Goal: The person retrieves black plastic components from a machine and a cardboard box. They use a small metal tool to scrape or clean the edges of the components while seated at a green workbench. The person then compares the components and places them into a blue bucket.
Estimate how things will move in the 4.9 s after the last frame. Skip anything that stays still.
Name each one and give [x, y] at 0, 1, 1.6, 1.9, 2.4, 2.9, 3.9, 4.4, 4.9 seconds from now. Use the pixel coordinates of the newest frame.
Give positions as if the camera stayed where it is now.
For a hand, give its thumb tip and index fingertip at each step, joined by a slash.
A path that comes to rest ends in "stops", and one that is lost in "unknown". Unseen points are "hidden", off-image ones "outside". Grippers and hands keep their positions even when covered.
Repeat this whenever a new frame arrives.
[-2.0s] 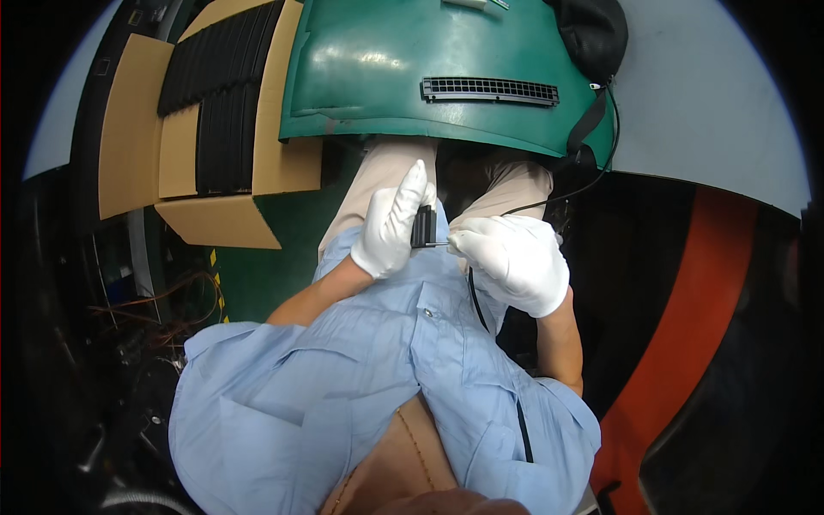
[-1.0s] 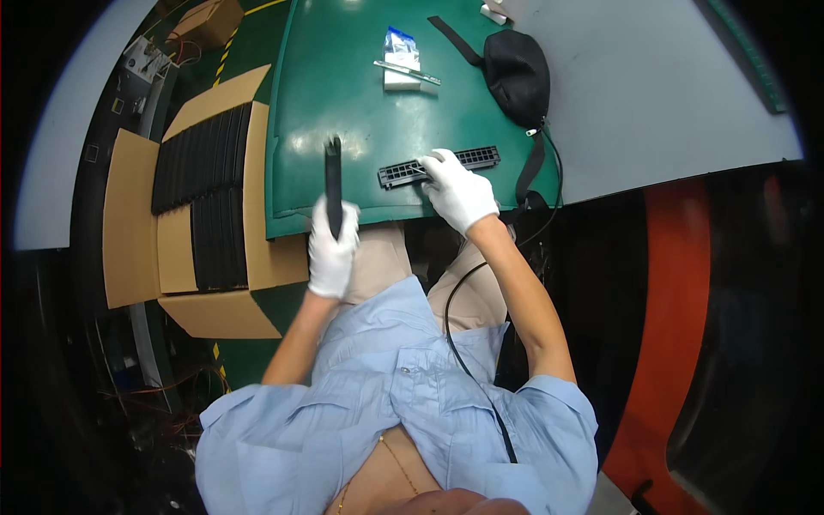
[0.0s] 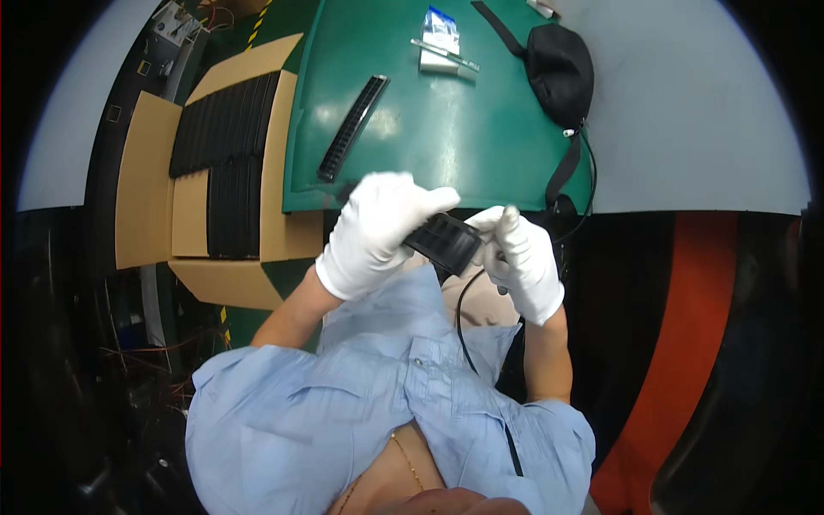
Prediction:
black plastic grille strip: [422, 232] [382, 225] [381, 222] [378, 221] [386, 255] [400, 283] [383, 260] [405, 286] [407, 288]
small metal scraper with yellowish handle: [487, 234] [402, 258] [390, 307] [401, 300] [393, 284] [430, 228] [419, 247] [418, 282] [428, 295]
left hand: [412, 222]/[448, 197] [387, 191]/[410, 205] [389, 190]/[408, 204] [371, 187]/[406, 205] [369, 229]/[394, 263] [379, 264]/[394, 311] [354, 218]/[399, 263] [383, 236]/[410, 291] [388, 241]/[415, 288]
right hand: [483, 219]/[464, 234] [422, 268]/[414, 258] [416, 317]/[401, 304] [428, 316]/[404, 297] [422, 301]/[405, 280] [457, 249]/[441, 228] [432, 259]/[430, 245] [444, 294]/[434, 280] [455, 306]/[439, 289]

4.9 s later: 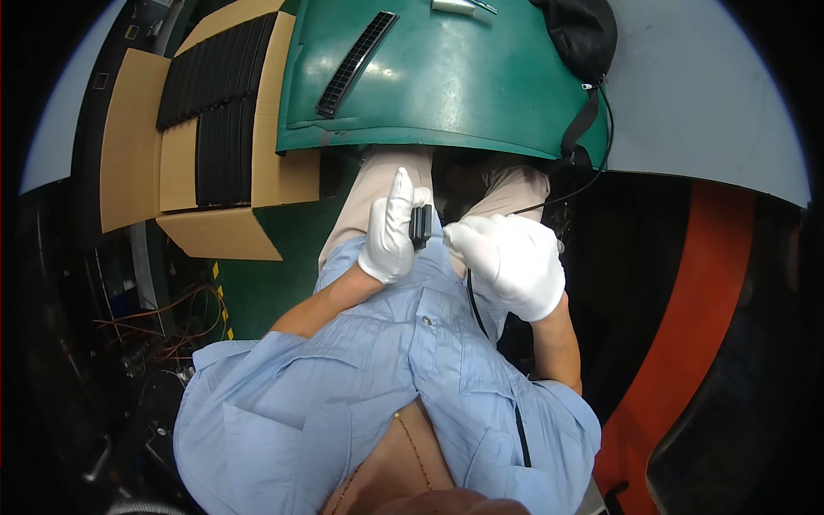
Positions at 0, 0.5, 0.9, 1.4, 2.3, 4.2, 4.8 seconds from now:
black plastic grille strip: [420, 225] [422, 234] [422, 231] [422, 144] [359, 159] [399, 236] [407, 194]
small metal scraper with yellowish handle: [440, 237] [432, 230] [450, 194] [515, 236] [379, 198] [436, 148] [428, 200]
left hand: [397, 175]/[424, 230] [394, 180]/[424, 236] [392, 184]/[438, 231] [396, 81]/[310, 20] [364, 108]/[379, 117] [368, 193]/[397, 246] [366, 150]/[409, 169]
right hand: [470, 251]/[455, 230] [468, 250]/[452, 228] [464, 215]/[467, 199] [458, 204]/[467, 194] [418, 209]/[409, 197] [464, 174]/[455, 163] [390, 211]/[398, 164]

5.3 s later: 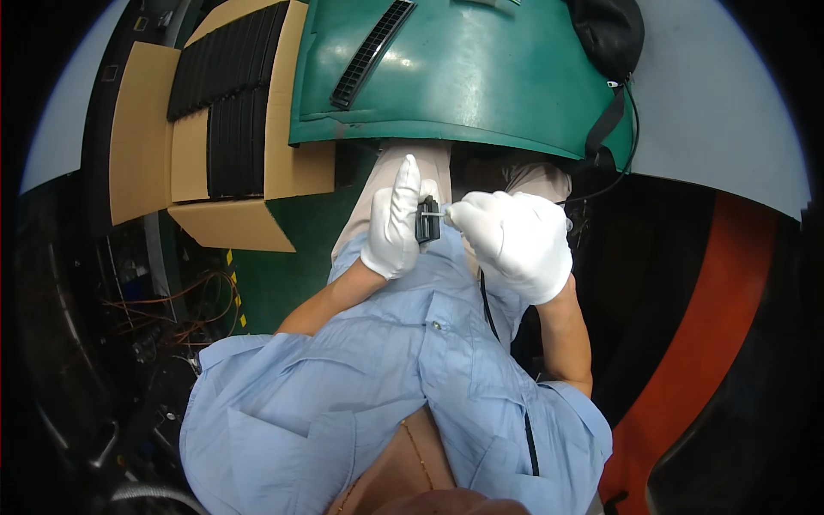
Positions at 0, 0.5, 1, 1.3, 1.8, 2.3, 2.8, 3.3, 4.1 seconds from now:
black plastic grille strip: [427, 220] [431, 233] [381, 213] [344, 187] [353, 183] [362, 164] [398, 153] [401, 153] [412, 150]
small metal scraper with yellowish handle: [440, 214] [446, 232] [457, 128] [506, 73] stops
left hand: [399, 159]/[423, 226] [405, 169]/[425, 237] [339, 143]/[377, 218] [276, 100]/[271, 155] [291, 96]/[282, 152] [307, 88]/[311, 128] [127, 229]/[163, 129] [199, 351]/[279, 255] [201, 368]/[267, 287]
right hand: [474, 231]/[462, 217] [478, 247]/[468, 233] [476, 135]/[464, 128] [476, 64]/[477, 60] [420, 173]/[410, 174] [389, 230]/[397, 192] [408, 218]/[422, 185] [417, 224]/[431, 180] [422, 216]/[433, 178]

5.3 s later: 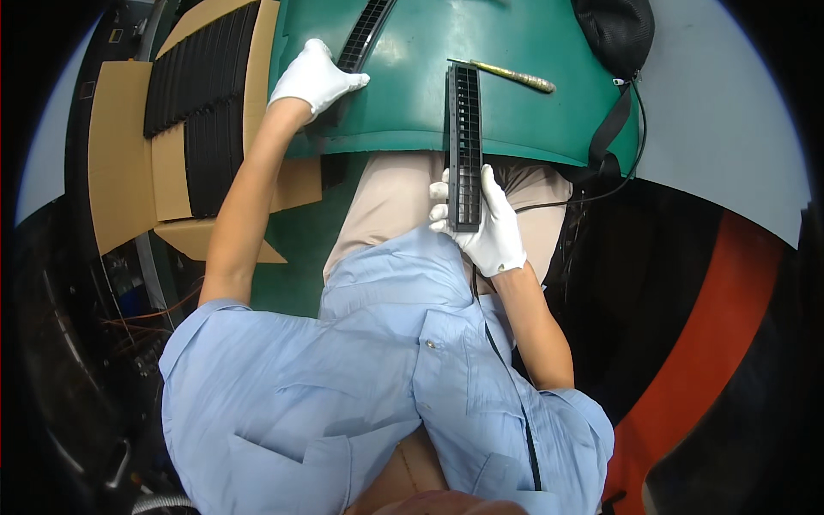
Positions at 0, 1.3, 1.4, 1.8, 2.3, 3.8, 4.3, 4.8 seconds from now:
black plastic grille strip: [359, 42] [416, 172] [405, 183] [391, 194] [390, 203] [383, 205] [389, 201] [387, 198]
black plastic grille strip: [463, 148] [450, 159] [437, 166] [417, 160] [425, 178] [434, 187] stops
left hand: [363, 77]/[322, 57] [427, 147]/[448, 152] [429, 138]/[442, 141] [412, 146]/[422, 139] [412, 158]/[419, 145] [402, 156]/[398, 167] [414, 152]/[415, 159] [414, 156]/[415, 154]
right hand: [493, 168]/[446, 173] [427, 238]/[436, 203] [427, 249]/[431, 213] [473, 229]/[460, 211] [481, 243]/[468, 227] [488, 252]/[471, 240] [487, 250]/[469, 240] [481, 252]/[465, 242]

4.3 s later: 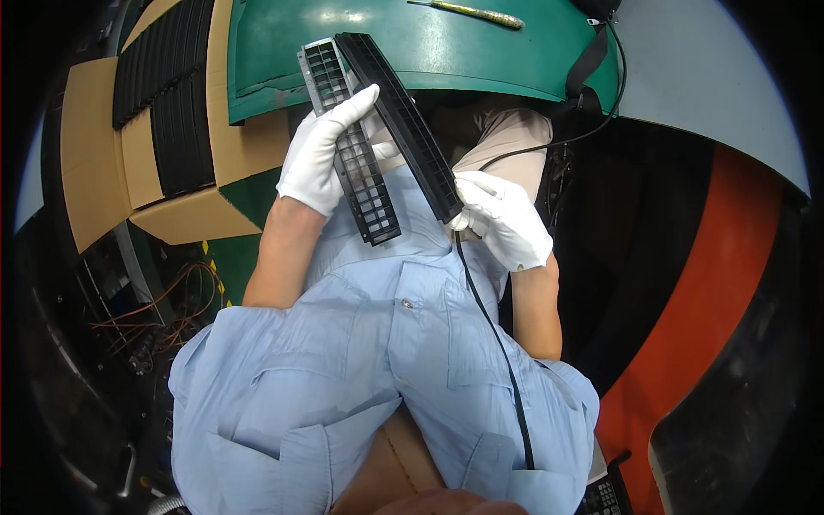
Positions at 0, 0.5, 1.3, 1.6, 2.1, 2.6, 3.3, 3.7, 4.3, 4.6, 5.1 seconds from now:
black plastic grille strip: [352, 143] [349, 140] [346, 134] [346, 132] [362, 144] [361, 142] [362, 138] [362, 129] [348, 128] [363, 116] [341, 71]
black plastic grille strip: [402, 126] [399, 126] [392, 115] [395, 119] [422, 122] [421, 125] [410, 125] [408, 118] [414, 112] [407, 112] [365, 68]
left hand: [371, 85]/[375, 95] [372, 91]/[376, 92] [359, 91]/[380, 70] [365, 94]/[388, 73] [311, 78]/[380, 77] [311, 84]/[370, 83] [315, 87]/[378, 74] [322, 82]/[366, 78] [339, 83]/[369, 57] [346, 62]/[385, 54] [386, 61]/[395, 59]
right hand: [461, 187]/[441, 179] [454, 189]/[437, 182] [434, 223]/[432, 172] [441, 197]/[432, 164] [449, 190]/[444, 162] [445, 194]/[444, 166] [428, 202]/[438, 165] [443, 184]/[441, 146] [448, 174]/[426, 151] [452, 162]/[431, 142] [382, 177]/[411, 98]

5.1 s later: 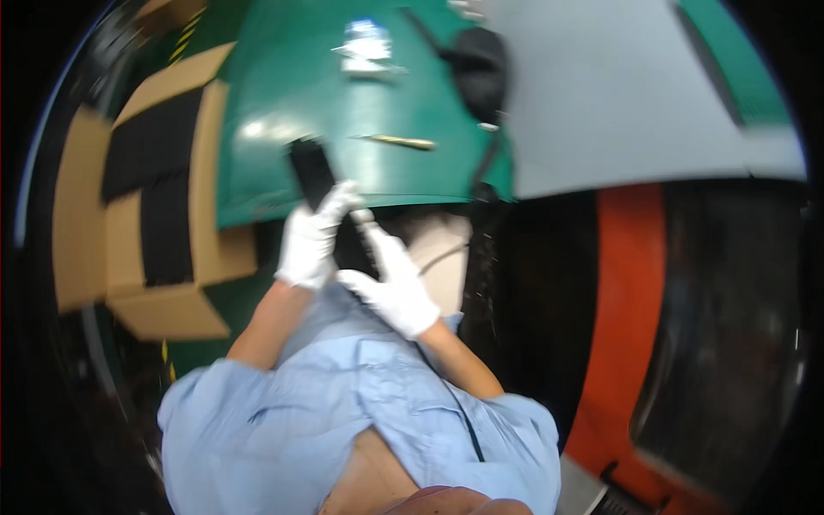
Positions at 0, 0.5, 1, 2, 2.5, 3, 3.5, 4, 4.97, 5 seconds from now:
black plastic grille strip: [317, 196] [302, 210] [286, 225] [294, 239] [277, 230] [290, 234] [303, 225] [273, 217] [142, 219] [144, 215]
black plastic grille strip: [332, 194] [316, 204] [299, 214] [304, 227] [322, 209] [334, 206] [323, 220] [279, 212] [145, 215] [147, 212]
left hand: [348, 189]/[351, 187] [357, 218]/[366, 143] [314, 217]/[311, 200] [294, 217]/[302, 205] [266, 211]/[281, 196] [292, 236]/[306, 231] [318, 235]/[334, 221] [279, 204]/[272, 182] [150, 227]/[137, 216] [150, 227]/[137, 215]
right hand: [347, 274]/[363, 215] [373, 259]/[381, 234] [341, 244]/[339, 221] [312, 275]/[319, 268] [336, 245]/[334, 251] [372, 205]/[344, 235] [322, 278]/[322, 261] [290, 273]/[306, 221] [574, 307]/[594, 294] [607, 330]/[624, 322]

